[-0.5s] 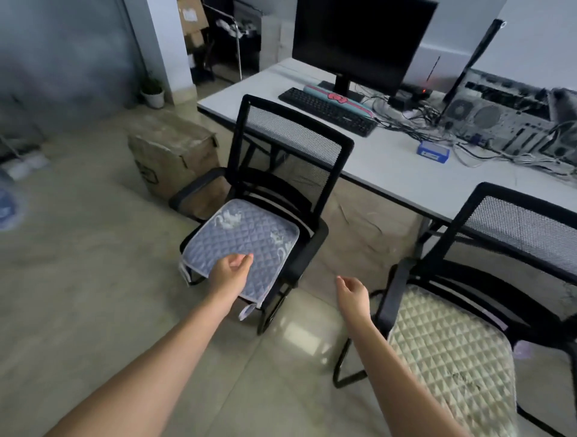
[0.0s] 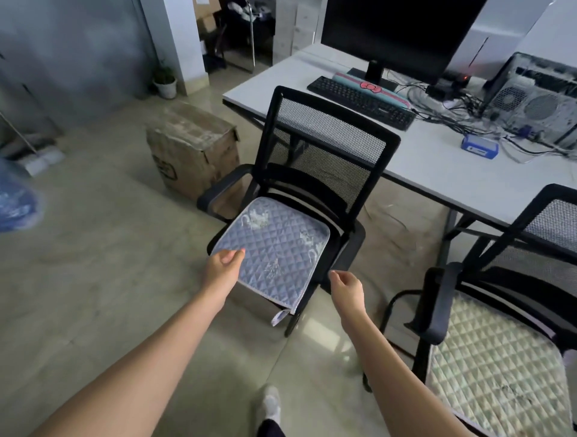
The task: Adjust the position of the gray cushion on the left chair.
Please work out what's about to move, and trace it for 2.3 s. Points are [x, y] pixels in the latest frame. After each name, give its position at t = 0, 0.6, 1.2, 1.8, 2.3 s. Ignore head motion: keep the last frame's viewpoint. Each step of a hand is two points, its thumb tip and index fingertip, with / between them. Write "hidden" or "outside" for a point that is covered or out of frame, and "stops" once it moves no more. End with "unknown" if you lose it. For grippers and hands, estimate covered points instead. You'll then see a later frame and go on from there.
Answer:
left hand: [242, 248]/[239, 264] [236, 211]/[231, 220] [237, 215]/[237, 221] [239, 222]/[236, 222] [243, 220]/[240, 220]
right hand: [333, 270]/[329, 272] [304, 233]/[302, 235] [304, 237]/[300, 253] [312, 253]/[307, 261] [316, 263]/[313, 267]

